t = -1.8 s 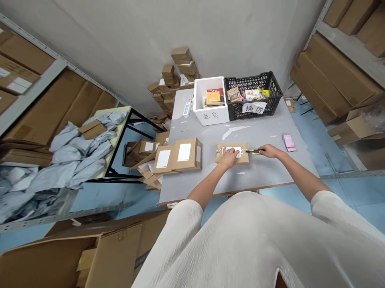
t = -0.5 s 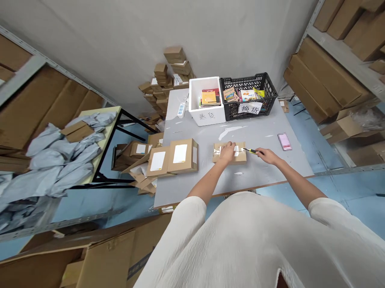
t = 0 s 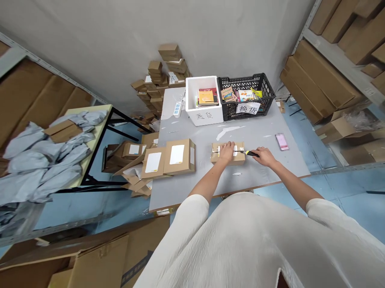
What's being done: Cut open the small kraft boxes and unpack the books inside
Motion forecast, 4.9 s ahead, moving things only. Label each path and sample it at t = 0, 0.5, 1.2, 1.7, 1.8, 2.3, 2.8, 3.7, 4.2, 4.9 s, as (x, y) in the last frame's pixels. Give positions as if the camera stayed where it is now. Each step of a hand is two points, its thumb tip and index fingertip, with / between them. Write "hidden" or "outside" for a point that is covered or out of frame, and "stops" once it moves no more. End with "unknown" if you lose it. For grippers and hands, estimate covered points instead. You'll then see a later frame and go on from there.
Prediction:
black and yellow utility knife: (252, 154) (253, 152) (254, 151) (257, 149) (255, 151) (253, 151) (255, 152) (257, 148) (244, 142) (242, 146)
left hand: (232, 152)/(234, 144) (230, 153)/(235, 145) (230, 153)/(235, 145) (229, 152)/(233, 145) (229, 152)/(233, 145) (232, 152)/(233, 146) (239, 151)/(241, 144) (239, 151)/(242, 143) (236, 161)/(234, 150) (228, 159)/(224, 152)
right hand: (253, 157)/(250, 152) (255, 155)/(252, 150) (255, 153)/(253, 149) (258, 153)/(255, 148) (257, 154)/(254, 149) (254, 155)/(251, 150) (256, 155)/(253, 150) (259, 151)/(256, 146) (245, 145)/(243, 141) (241, 149)/(241, 147)

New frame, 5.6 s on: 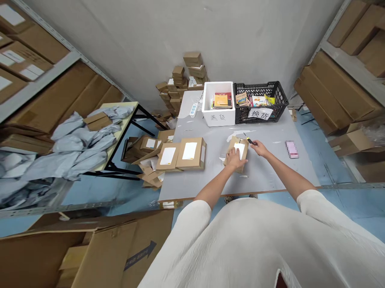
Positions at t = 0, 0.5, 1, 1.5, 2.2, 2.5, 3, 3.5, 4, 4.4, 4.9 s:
black and yellow utility knife: (251, 142) (251, 146) (256, 151) (256, 152) (258, 157) (259, 154) (256, 156) (262, 150) (262, 155) (267, 160) (268, 159)
left hand: (245, 160)/(239, 149) (235, 163)/(241, 149) (238, 162)/(243, 155) (239, 164)/(243, 156) (239, 165)/(244, 154) (240, 154)/(242, 145) (240, 154)/(243, 145) (241, 155)/(242, 145) (233, 157)/(234, 151) (228, 163)/(228, 157) (228, 162)/(225, 153)
right hand: (249, 145)/(251, 144) (248, 147)/(250, 148) (255, 152)/(256, 154) (257, 153)/(256, 154) (256, 159)/(260, 160) (258, 156)/(260, 157) (258, 159)/(255, 154) (263, 154)/(261, 149) (263, 160)/(264, 157) (265, 165)/(268, 162) (255, 157)/(256, 154)

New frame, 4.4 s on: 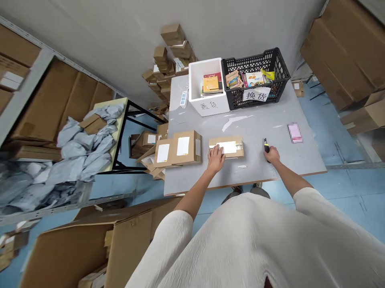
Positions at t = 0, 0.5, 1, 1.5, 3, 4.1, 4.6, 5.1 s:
small kraft box: (226, 147) (226, 147) (229, 147) (228, 147) (237, 142) stops
left hand: (224, 155)/(224, 148) (223, 154)/(220, 145) (220, 152)/(215, 140) (222, 152)/(213, 135) (223, 144)/(225, 144) (226, 155)/(221, 141) (227, 156)/(226, 133) (228, 157)/(226, 132)
right hand: (265, 152)/(269, 149) (254, 146)/(255, 142) (243, 147)/(242, 140) (244, 145)/(242, 138) (248, 130)/(247, 130) (250, 137)/(248, 129) (245, 141)/(248, 131) (246, 142)/(248, 129)

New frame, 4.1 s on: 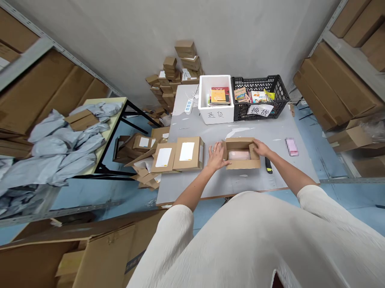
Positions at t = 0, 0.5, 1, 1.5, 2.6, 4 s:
small kraft box: (242, 154) (242, 154) (241, 154) (243, 153) (243, 152) (239, 132)
left hand: (230, 163)/(227, 149) (231, 165)/(231, 142) (231, 165)/(231, 141) (232, 165)/(231, 142) (233, 166)/(230, 143) (228, 142)/(225, 130)
right hand: (253, 148)/(251, 140) (248, 151)/(251, 141) (248, 152)/(251, 140) (262, 148)/(263, 136) unknown

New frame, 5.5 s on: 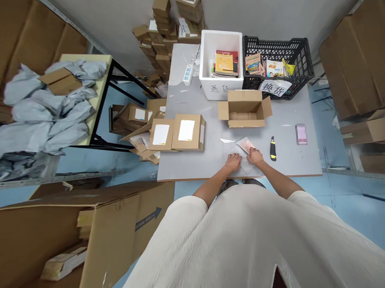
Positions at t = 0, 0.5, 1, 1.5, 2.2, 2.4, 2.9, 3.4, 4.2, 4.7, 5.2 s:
translucent white wrapping sheet: (238, 156) (238, 150) (237, 151) (237, 151) (236, 153) (236, 151) (239, 136) (243, 108) (240, 107) stops
left hand: (240, 163)/(242, 160) (235, 163)/(238, 157) (234, 164)/(238, 157) (235, 160)/(236, 154) (229, 151)/(231, 150) (228, 147)/(230, 147) (239, 136)/(241, 135) (241, 116)/(242, 114) (237, 116)/(241, 110) (243, 140)/(249, 137) (244, 160)/(248, 154)
right hand: (249, 156)/(249, 152) (257, 153)/(254, 152) (248, 158)/(243, 154) (250, 152)/(255, 151) (256, 150)/(258, 149) (253, 148)/(253, 146) (243, 140)/(242, 139) (248, 115)/(246, 113) (251, 121)/(246, 118) (253, 138)/(248, 137) (254, 154)/(252, 150)

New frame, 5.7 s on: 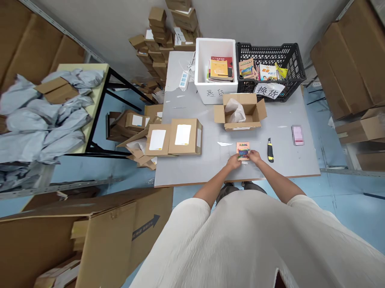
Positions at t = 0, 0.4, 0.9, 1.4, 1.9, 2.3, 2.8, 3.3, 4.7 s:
small peach-colored book: (243, 151) (242, 151) (246, 145) (245, 145) (246, 141) (242, 135) (244, 133) (256, 106) (247, 69)
left hand: (240, 162)/(241, 155) (239, 159)/(240, 154) (245, 149)/(242, 146) (243, 141)/(241, 142) (239, 139)/(237, 136) (241, 134)/(241, 135) (241, 126)/(241, 128) (251, 124)/(251, 114) (241, 102)/(245, 95)
right hand: (247, 155)/(247, 153) (247, 154)/(248, 151) (249, 149)/(249, 145) (250, 147)/(250, 141) (250, 144)/(252, 143) (240, 149)/(239, 144) (254, 139)/(255, 140) (261, 113)/(264, 115) (253, 88)/(249, 86)

